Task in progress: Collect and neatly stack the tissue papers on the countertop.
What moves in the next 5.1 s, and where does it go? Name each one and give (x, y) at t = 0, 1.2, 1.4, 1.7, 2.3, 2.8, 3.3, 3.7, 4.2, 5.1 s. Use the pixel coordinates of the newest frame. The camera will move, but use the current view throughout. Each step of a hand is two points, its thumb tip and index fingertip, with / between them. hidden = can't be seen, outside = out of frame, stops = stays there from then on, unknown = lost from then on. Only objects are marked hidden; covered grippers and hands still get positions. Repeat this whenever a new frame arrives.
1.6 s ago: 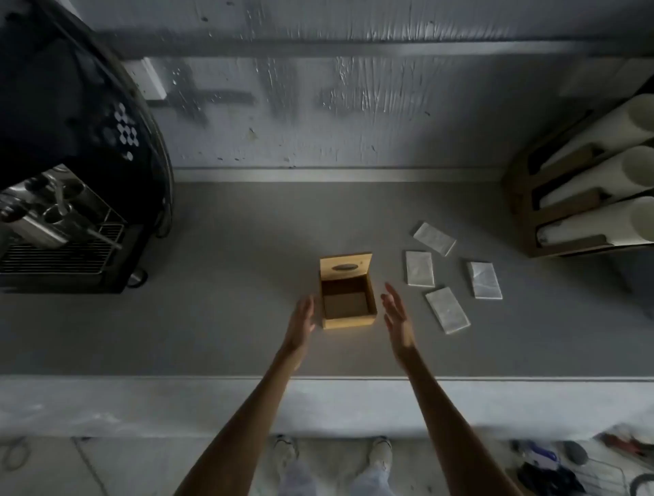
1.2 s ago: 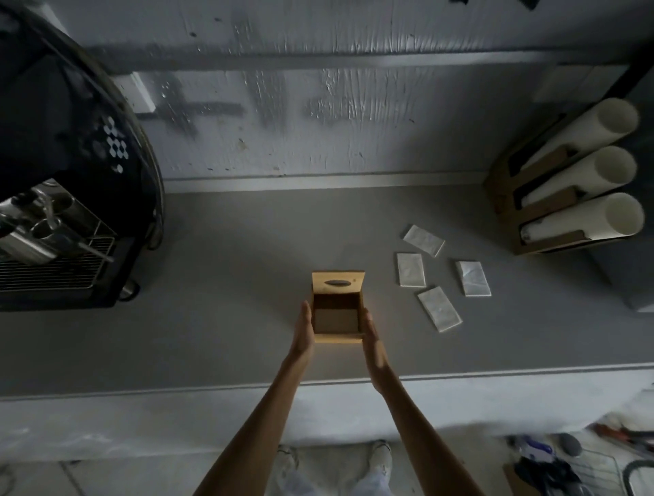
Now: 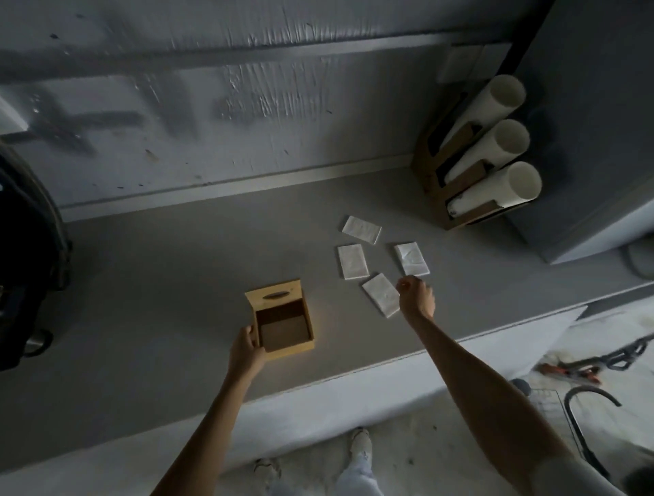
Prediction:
folded white tissue: (382, 295) (413, 253) (411, 260) (408, 261) (409, 232) (361, 226) (361, 231) (369, 204) (355, 259) (390, 321)
left hand: (260, 350)/(256, 332) (260, 350)/(250, 330) (259, 352)/(249, 330) (260, 352)/(252, 331) (261, 351)/(253, 331) (260, 354)/(249, 331) (259, 355)/(250, 334) (259, 353)/(252, 331) (258, 349)/(256, 330) (371, 340)/(342, 316)
right hand: (401, 287)/(398, 284) (417, 260)/(424, 255) (415, 265)/(422, 262) (414, 266)/(423, 261) (416, 237)/(418, 233) (367, 227)/(368, 223) (368, 229)/(371, 223) (376, 208)/(378, 209) (365, 265)/(368, 264) (381, 330)/(378, 326)

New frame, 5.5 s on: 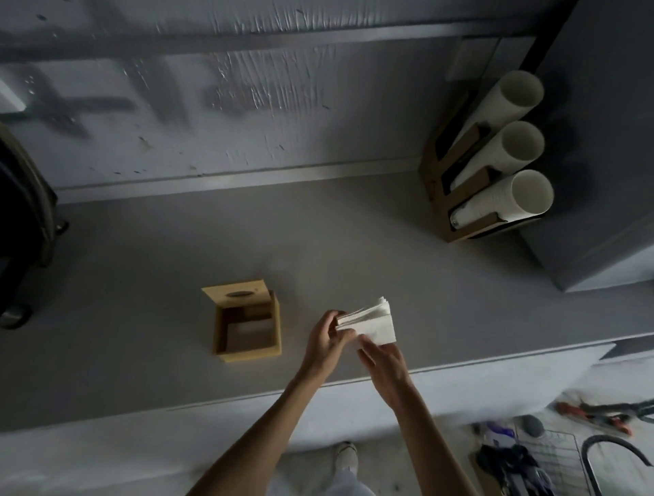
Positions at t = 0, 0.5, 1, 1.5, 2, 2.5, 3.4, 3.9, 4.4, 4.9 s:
folded white tissue: (369, 324) (363, 323) (360, 323) (363, 329) (362, 331) (365, 333) (360, 346) (361, 346) (360, 345) (356, 356)
left hand: (355, 331)/(350, 319) (351, 326)/(347, 317) (348, 330)/(343, 313) (351, 334)/(350, 325) (353, 339)/(356, 322) (350, 337)/(354, 325) (357, 344)/(352, 341) (355, 344)/(348, 333) (342, 349)/(344, 332) (337, 358)/(336, 348)
right hand: (362, 338)/(359, 329) (375, 326)/(375, 317) (370, 333)/(374, 315) (379, 335)/(375, 321) (372, 341)/(369, 317) (379, 339)/(373, 324) (376, 348)/(373, 332) (375, 355)/(373, 337) (377, 351)/(374, 334) (376, 353)/(374, 347)

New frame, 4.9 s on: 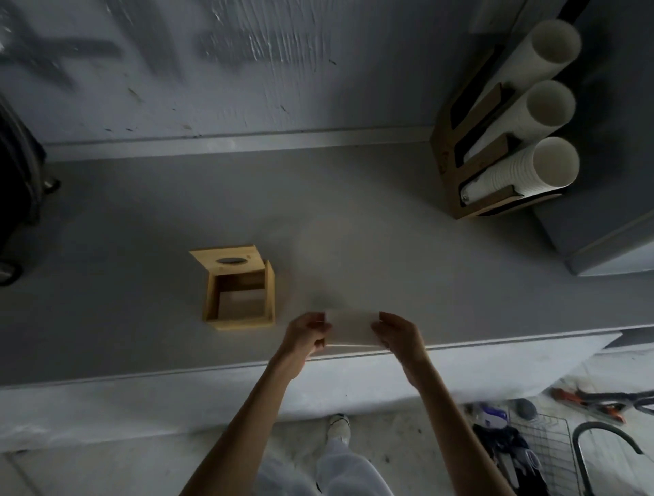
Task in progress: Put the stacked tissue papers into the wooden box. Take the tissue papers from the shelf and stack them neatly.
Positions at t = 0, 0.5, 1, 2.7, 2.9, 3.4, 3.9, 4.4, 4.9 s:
wooden tissue box with hinged lid: (239, 294) (239, 294) (239, 294) (239, 294) (239, 294) (239, 294) (228, 302) (229, 293) (229, 293)
folded white tissue: (352, 329) (281, 342) (229, 296) hidden hidden (232, 307) stops
left hand: (332, 331)/(332, 321) (256, 335)/(254, 333) (209, 297)/(210, 294) (229, 299)/(230, 298) (231, 300)/(230, 301) (214, 289)/(215, 275) (181, 277)/(209, 284) (144, 266)/(143, 274) unknown
right hand: (373, 328)/(371, 322) (311, 339)/(311, 331) (248, 287)/(250, 274) (235, 307)/(241, 296) (232, 309)/(245, 294) (240, 288)/(231, 275) (265, 281)/(245, 281) (271, 250)/(268, 250) outside

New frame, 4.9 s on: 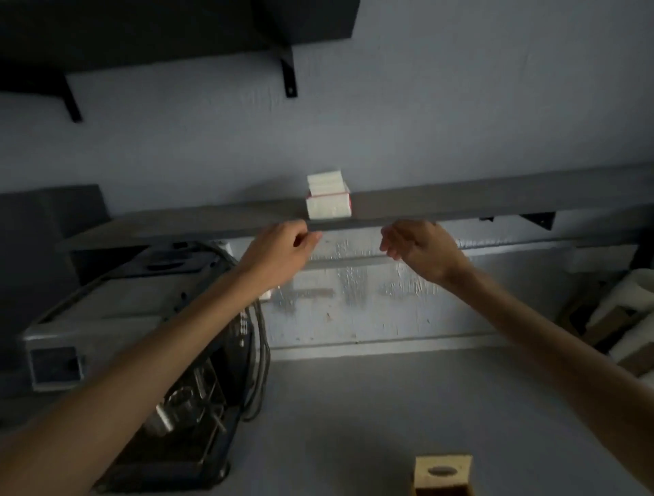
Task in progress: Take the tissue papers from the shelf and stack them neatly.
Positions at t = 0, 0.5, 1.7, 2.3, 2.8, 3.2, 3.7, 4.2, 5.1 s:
thick stack of white tissues: (326, 183) (326, 183) (315, 128) (536, 197) outside outside outside outside outside
left hand: (320, 234)/(308, 255) (292, 166)/(281, 177) (317, 137)/(316, 139) (514, 217)/(535, 178) outside/(603, 474) outside outside outside outside
right hand: (387, 228)/(382, 248) (379, 169)/(380, 162) (324, 134)/(330, 132) (525, 225)/(563, 147) outside/(605, 483) outside outside outside outside

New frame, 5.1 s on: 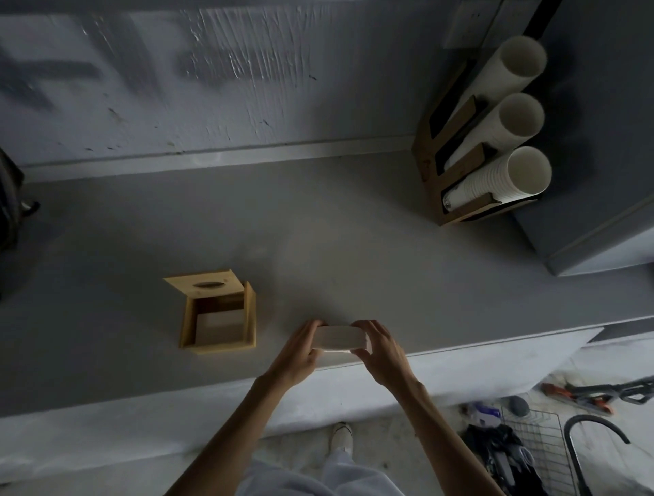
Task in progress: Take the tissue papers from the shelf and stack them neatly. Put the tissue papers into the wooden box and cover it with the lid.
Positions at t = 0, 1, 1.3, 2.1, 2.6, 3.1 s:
thick stack of white tissues: (339, 337) (332, 341) (314, 347) (210, 316) (214, 321) (217, 324)
left hand: (317, 345)/(325, 324) (317, 340)/(313, 340) (293, 351)/(293, 348) (178, 320)/(182, 317) (188, 317)/(185, 316) (197, 318)/(183, 307)
right hand: (353, 348)/(353, 324) (352, 342)/(350, 342) (338, 348)/(337, 340) (229, 312)/(236, 313) (238, 317)/(241, 310) (239, 323)/(257, 306)

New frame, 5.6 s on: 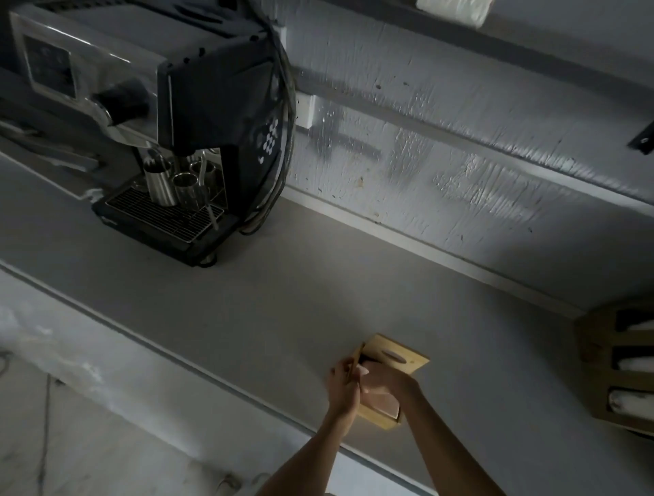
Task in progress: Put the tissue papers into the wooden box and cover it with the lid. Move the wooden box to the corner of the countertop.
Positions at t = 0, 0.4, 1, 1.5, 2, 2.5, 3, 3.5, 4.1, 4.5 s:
wooden tissue box with hinged lid: (383, 387) (383, 387) (383, 387) (383, 385) (384, 387) (382, 386) (381, 386) (396, 393) (457, 386) (493, 341)

